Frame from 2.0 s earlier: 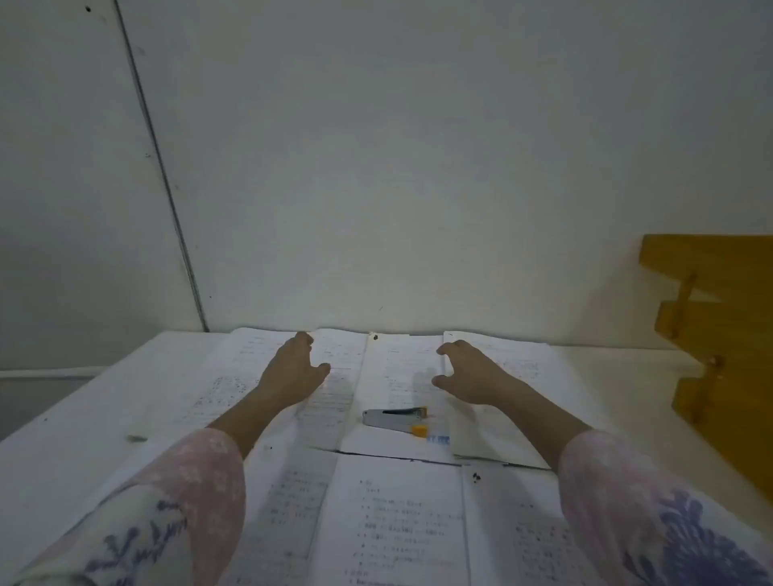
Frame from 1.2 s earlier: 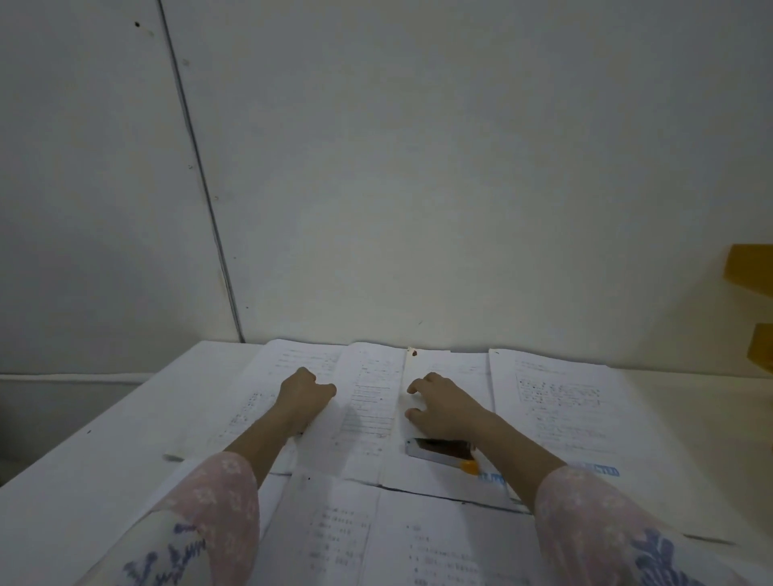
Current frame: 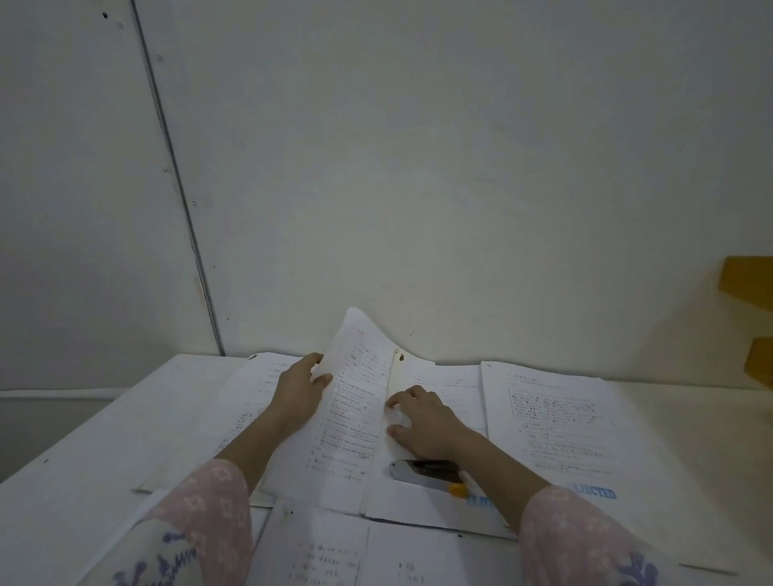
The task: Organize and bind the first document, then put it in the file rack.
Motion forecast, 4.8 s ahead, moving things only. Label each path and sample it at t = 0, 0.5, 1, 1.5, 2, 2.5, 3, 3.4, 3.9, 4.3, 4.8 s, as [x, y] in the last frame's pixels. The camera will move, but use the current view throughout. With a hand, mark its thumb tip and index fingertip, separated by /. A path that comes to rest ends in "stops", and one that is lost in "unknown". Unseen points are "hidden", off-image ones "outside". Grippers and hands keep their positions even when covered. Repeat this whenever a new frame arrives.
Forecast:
document with stain at top-right corner: [339, 417] [339, 402] [308, 361] [357, 304] [427, 333] [437, 331] [447, 324] [449, 334] [446, 336] [439, 340] [485, 348]
gray and yellow stapler: [429, 476] [429, 476] [429, 476] [429, 476] [429, 476] [429, 476] [429, 476] [429, 476] [421, 471] [468, 351] [506, 165]
left hand: [328, 369]/[329, 358] [321, 350]/[326, 341] [276, 297]/[282, 288] [294, 281]/[294, 268] [371, 341]/[370, 321] [384, 343]/[389, 322] [395, 343]/[401, 327] [394, 364]/[400, 345] [393, 362]/[401, 345] [394, 364]/[404, 348] [422, 374]/[435, 356]
right hand: [388, 423]/[388, 398] [399, 425]/[397, 397] [391, 417]/[396, 398] [410, 323]/[413, 300] [474, 368]/[476, 341] [489, 372]/[484, 347] [498, 377]/[493, 354] [510, 384]/[538, 359] [419, 472]/[428, 449] [461, 357]/[458, 363] [510, 108]/[479, 170]

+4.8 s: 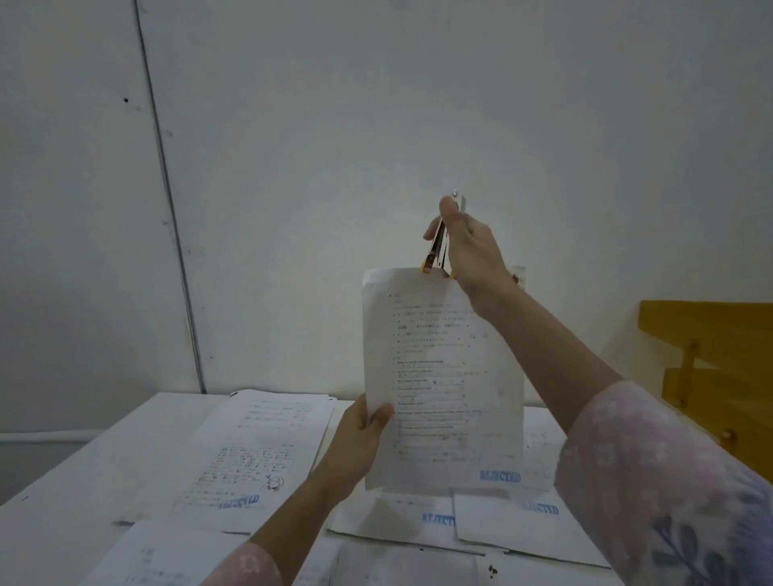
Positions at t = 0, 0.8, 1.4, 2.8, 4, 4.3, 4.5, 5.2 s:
document with stain at top-right corner: [443, 378] [451, 400] [454, 401] [436, 404] [439, 403] [451, 396] [451, 395] [461, 395]
gray and yellow stapler: [443, 236] [435, 253] [432, 262] [393, 261] [459, 386] [459, 535] [468, 545] [487, 558]
left hand: [389, 402]/[400, 386] [397, 422]/[410, 406] [399, 424]/[410, 407] [397, 425]/[407, 412] [400, 427]/[410, 407] [401, 428]/[411, 409] [401, 426]/[411, 408] [412, 425]/[420, 407]
right hand: [446, 195]/[427, 237] [428, 227]/[443, 258] [416, 234]/[429, 267] [408, 222]/[387, 280] [442, 378]/[464, 411] [447, 547]/[472, 542] [452, 532]/[472, 512] [505, 445]/[500, 428]

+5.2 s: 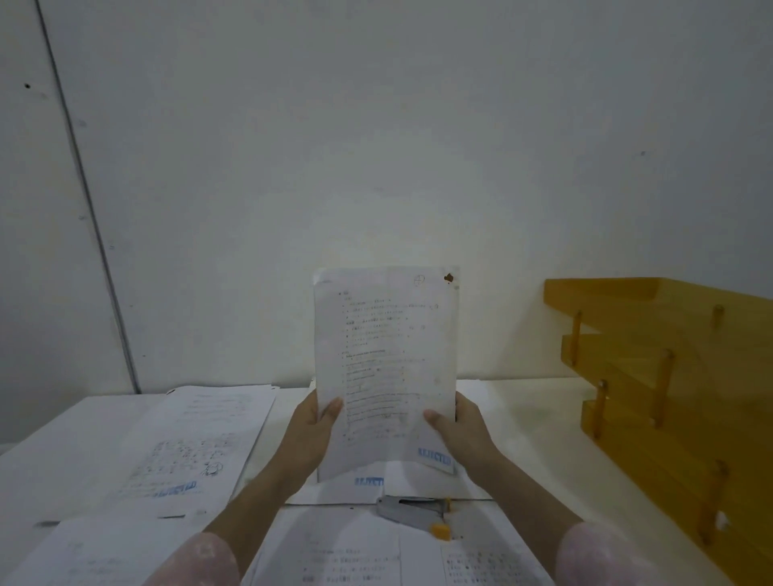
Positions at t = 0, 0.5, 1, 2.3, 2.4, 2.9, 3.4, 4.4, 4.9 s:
document with stain at top-right corner: [386, 369] [415, 359] [621, 356] outside outside [752, 383] [709, 366] [649, 336] [659, 314]
left hand: [341, 398]/[349, 382] [382, 368]/[390, 356] [581, 352]/[593, 339] outside outside outside [744, 366]/[705, 311] [700, 364]/[695, 312] [620, 396]/[607, 353]
right hand: [427, 409]/[423, 395] [483, 393]/[475, 382] outside outside outside outside outside [726, 348]/[709, 337] outside/[767, 315]

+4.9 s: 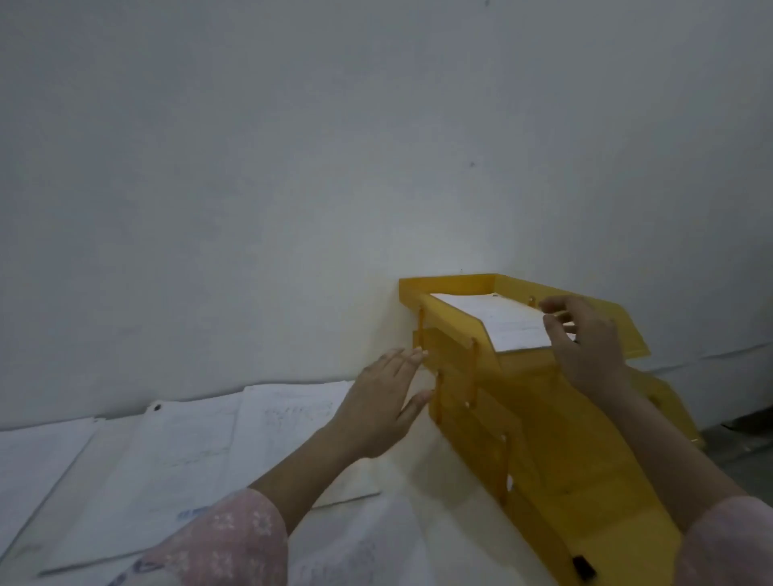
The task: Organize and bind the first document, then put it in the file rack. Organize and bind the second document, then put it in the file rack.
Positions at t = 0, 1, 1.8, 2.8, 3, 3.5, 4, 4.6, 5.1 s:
document with stain at top-left corner: [163, 471] [163, 471] [181, 472] [162, 459] [129, 444] [138, 356] [172, 375] [196, 388] [198, 385]
left hand: [430, 386]/[426, 347] [91, 493]/[62, 442] [147, 447]/[133, 453] [110, 422]/[110, 412] [64, 406]/[61, 389] [57, 366]/[49, 348] [92, 396]/[94, 384] [116, 403]/[129, 398] [126, 402]/[141, 397]
right hand: [549, 313]/[540, 304] [263, 482]/[262, 449] [189, 491]/[204, 446] [216, 463]/[213, 441] [215, 462]/[215, 443] [179, 362]/[185, 338] [202, 401]/[200, 388] [231, 350]/[226, 346] [254, 266]/[236, 265]

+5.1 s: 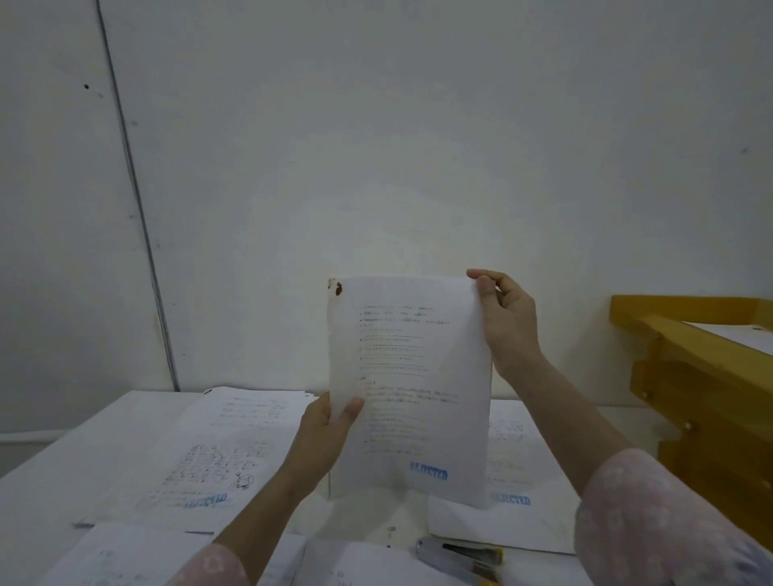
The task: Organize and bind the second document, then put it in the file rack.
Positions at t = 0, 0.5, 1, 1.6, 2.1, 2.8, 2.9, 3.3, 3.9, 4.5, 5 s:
document with stain at top-left corner: [409, 387] [408, 387] [406, 390] [408, 391] [402, 386] [404, 387] [404, 389] [403, 390] [400, 392] [392, 394] [389, 397]
gray and yellow stapler: [460, 561] [460, 561] [460, 561] [460, 561] [460, 561] [445, 430] [463, 341] [416, 242] [344, 256] [325, 269] [325, 254]
left hand: [361, 394]/[368, 390] [340, 269]/[349, 301] [334, 272]/[340, 299] [352, 342]/[354, 349] [349, 321]/[355, 325] [349, 323]/[354, 324] [349, 323]/[355, 326] [350, 326]/[357, 332] [349, 326]/[353, 336] [351, 329]/[354, 349] [344, 331]/[357, 341]
right hand: [484, 275]/[467, 273] [489, 274]/[470, 276] [452, 379]/[448, 374] [459, 416]/[448, 412] [467, 442]/[492, 439] [432, 412]/[435, 436] [455, 307]/[444, 341] [409, 191]/[400, 229] [333, 226]/[345, 253] [334, 201]/[331, 259] [339, 213]/[329, 268]

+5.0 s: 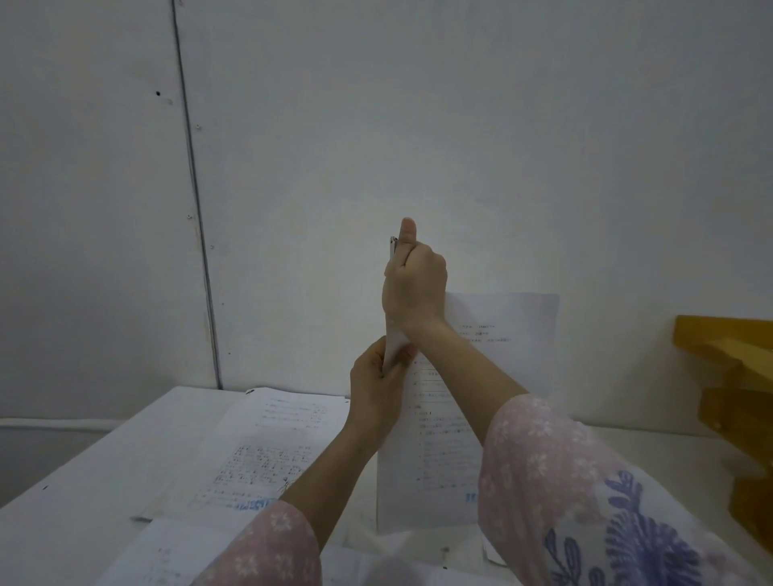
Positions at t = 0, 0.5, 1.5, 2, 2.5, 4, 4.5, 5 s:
document with stain at top-left corner: [449, 413] [456, 411] [475, 411] [473, 411] [476, 402] outside hidden hidden
gray and yellow stapler: [395, 263] [404, 258] [509, 565] outside stops
left hand: [403, 342]/[417, 353] [412, 337]/[420, 353] [419, 340]/[423, 342] [421, 339]/[425, 341] [426, 330]/[427, 331] outside unknown
right hand: [409, 222]/[395, 278] [417, 215]/[397, 259] [489, 568]/[525, 578] [523, 446]/[547, 411] [528, 430]/[523, 417] unknown

